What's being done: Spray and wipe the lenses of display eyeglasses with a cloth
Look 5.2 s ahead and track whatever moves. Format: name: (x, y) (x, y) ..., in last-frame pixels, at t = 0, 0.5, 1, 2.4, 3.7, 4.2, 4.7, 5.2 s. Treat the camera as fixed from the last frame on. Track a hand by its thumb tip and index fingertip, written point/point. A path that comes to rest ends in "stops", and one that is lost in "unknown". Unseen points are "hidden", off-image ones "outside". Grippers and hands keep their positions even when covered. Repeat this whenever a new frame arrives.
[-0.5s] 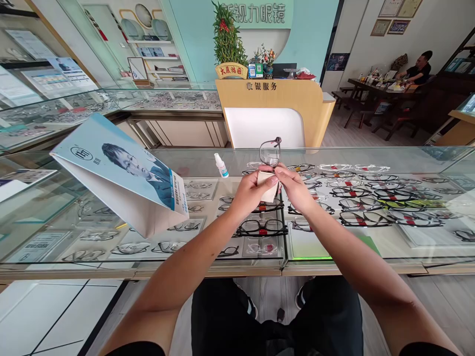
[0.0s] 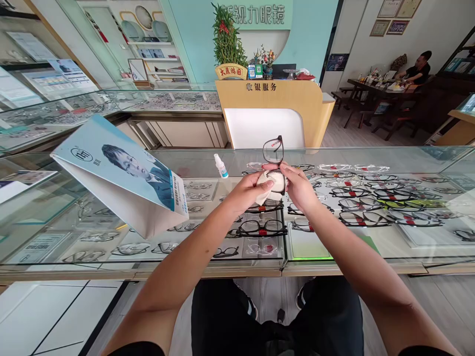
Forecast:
dark-framed eyeglasses: (274, 166) (271, 166) (279, 161) (276, 174) (260, 86) (270, 91) (272, 96) (273, 99)
cream cleaning cloth: (269, 185) (266, 185) (269, 180) (249, 183) (201, 119) (212, 123) (216, 128) (220, 130)
left hand: (278, 183)/(278, 180) (284, 184)/(275, 182) (268, 168)/(271, 172) (273, 184)/(257, 158) (250, 110)/(189, 52) (253, 115)/(209, 60) (253, 119)/(209, 68) (254, 121)/(213, 72)
right hand: (277, 165)/(266, 172) (273, 168)/(260, 173) (283, 160)/(272, 167) (292, 164)/(287, 165) (282, 117)/(315, 56) (291, 114)/(322, 57) (288, 118)/(318, 64) (290, 118)/(318, 67)

